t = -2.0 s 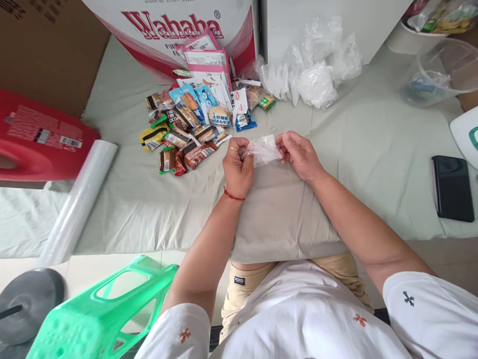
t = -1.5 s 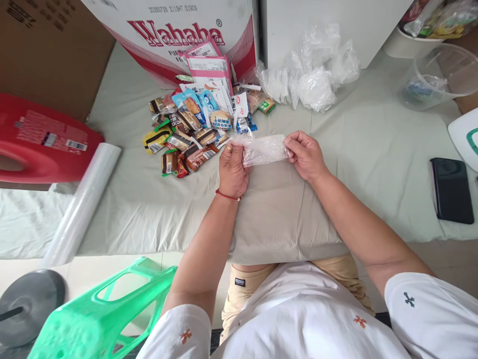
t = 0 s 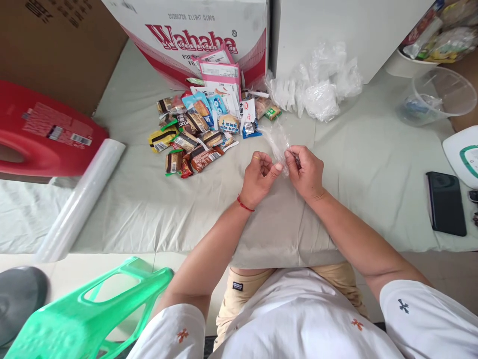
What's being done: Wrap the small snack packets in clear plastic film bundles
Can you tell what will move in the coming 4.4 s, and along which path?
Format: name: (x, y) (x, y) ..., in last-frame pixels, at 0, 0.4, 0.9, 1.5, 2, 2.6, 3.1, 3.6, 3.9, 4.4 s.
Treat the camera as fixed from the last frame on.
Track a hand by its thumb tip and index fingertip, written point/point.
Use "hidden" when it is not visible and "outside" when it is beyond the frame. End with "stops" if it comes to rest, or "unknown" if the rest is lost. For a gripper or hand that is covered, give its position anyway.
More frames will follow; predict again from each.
clear plastic film sheet: (278, 147) (275, 147) (280, 163) (280, 158) (271, 156) (279, 168) (283, 177) (274, 170) (276, 170) (286, 179)
left hand: (282, 162)/(270, 162) (262, 156)/(253, 161) (259, 165)/(262, 161) (296, 182)/(278, 162) (269, 160)/(265, 161) (244, 145)/(239, 149) (253, 147)/(247, 152) (259, 150)/(254, 156) (254, 145)/(250, 154) (241, 141)/(239, 151)
right hand: (286, 153)/(286, 156) (293, 145)/(295, 150) (303, 136)/(303, 141) (300, 141)/(295, 151) (275, 162)/(279, 149) (323, 187)/(325, 187) (322, 206)/(321, 204) (284, 167)/(284, 162) (294, 175)/(292, 176) (324, 194)/(326, 189)

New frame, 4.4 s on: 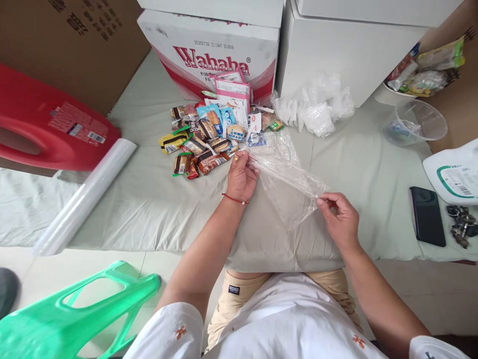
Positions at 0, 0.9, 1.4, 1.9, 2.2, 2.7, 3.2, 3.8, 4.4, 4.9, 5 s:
clear plastic film sheet: (287, 184) (278, 193) (279, 184) (291, 187) (291, 187) (296, 181) (295, 179) (290, 196) (281, 195) (280, 201) (280, 201)
left hand: (248, 149)/(245, 158) (255, 151)/(258, 155) (258, 154)/(257, 167) (254, 153)/(251, 169) (250, 156)/(246, 161) (277, 172)/(278, 161) unknown
right hand: (321, 200)/(322, 196) (278, 165)/(281, 170) (299, 160)/(305, 168) (332, 178)/(338, 187) (324, 184)/(333, 173) (326, 154)/(327, 156) (301, 213)/(298, 206) (315, 233)/(306, 229) (305, 203)/(297, 200) (246, 124)/(248, 115) (249, 120)/(250, 116)

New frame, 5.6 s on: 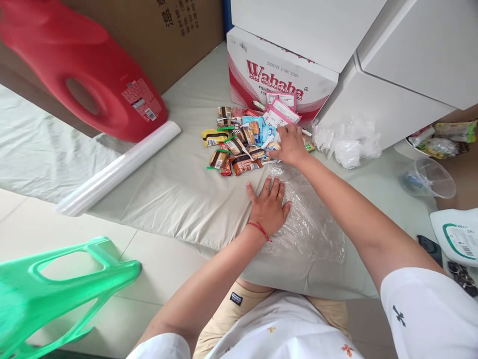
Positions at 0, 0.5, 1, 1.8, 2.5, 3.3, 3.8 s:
stack of white snack packets: (277, 124) (288, 136) (321, 198) (307, 209) (307, 209) (305, 203) (310, 209)
light blue snack packet: (269, 135) (271, 135) (334, 212) (314, 190) stops
small blue-and-white round cracker packet: (273, 148) (304, 175) (347, 213) (336, 230) (357, 225) (288, 164) (288, 164)
right hand: (266, 153)/(276, 131) (285, 144)/(288, 133) (338, 205)/(335, 193) (354, 205)/(347, 205) (347, 218)/(349, 215) (305, 219)/(311, 199) (317, 217)/(316, 199)

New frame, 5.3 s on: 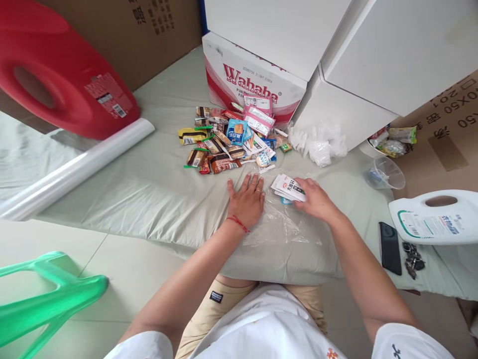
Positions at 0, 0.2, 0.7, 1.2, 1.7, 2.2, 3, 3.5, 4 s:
stack of white snack packets: (289, 188) (286, 195) (283, 199) (285, 202) (285, 202) (278, 201) (281, 199) (284, 201) (301, 194)
light blue snack packet: (287, 200) (287, 200) (287, 200) (291, 185) (300, 163) (256, 143) stops
right hand: (295, 202)/(292, 181) (294, 207)/(284, 186) (290, 194)/(285, 179) (296, 182)/(297, 182) (307, 152)/(315, 155) (283, 211)/(279, 197) (284, 210)/(282, 191) (288, 213)/(284, 193) (302, 206)/(300, 187)

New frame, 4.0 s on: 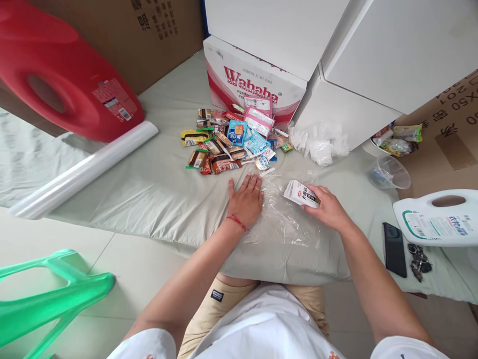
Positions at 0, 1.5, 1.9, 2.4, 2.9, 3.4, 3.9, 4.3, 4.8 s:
clear plastic film sheet: (285, 212) (285, 212) (285, 212) (276, 221) (273, 222) (277, 223) (277, 223) (281, 219) (277, 212)
stack of white snack packets: (302, 194) (282, 199) (280, 201) (278, 202) (280, 203) (283, 195) stops
left hand: (261, 192)/(263, 178) (253, 186)/(243, 170) (257, 191)/(252, 165) (247, 193)/(251, 195) (235, 217)/(238, 221) (274, 207)/(280, 199) (273, 212)/(279, 209) (273, 211)/(280, 209) (269, 210)/(279, 212)
right hand: (302, 206)/(300, 188) (285, 193)/(279, 194) (283, 199)/(278, 200) (289, 200)/(287, 201) (294, 211)/(290, 209) (290, 203)/(287, 206) (297, 208)/(288, 204) (302, 230)/(294, 227) (297, 191)/(289, 191)

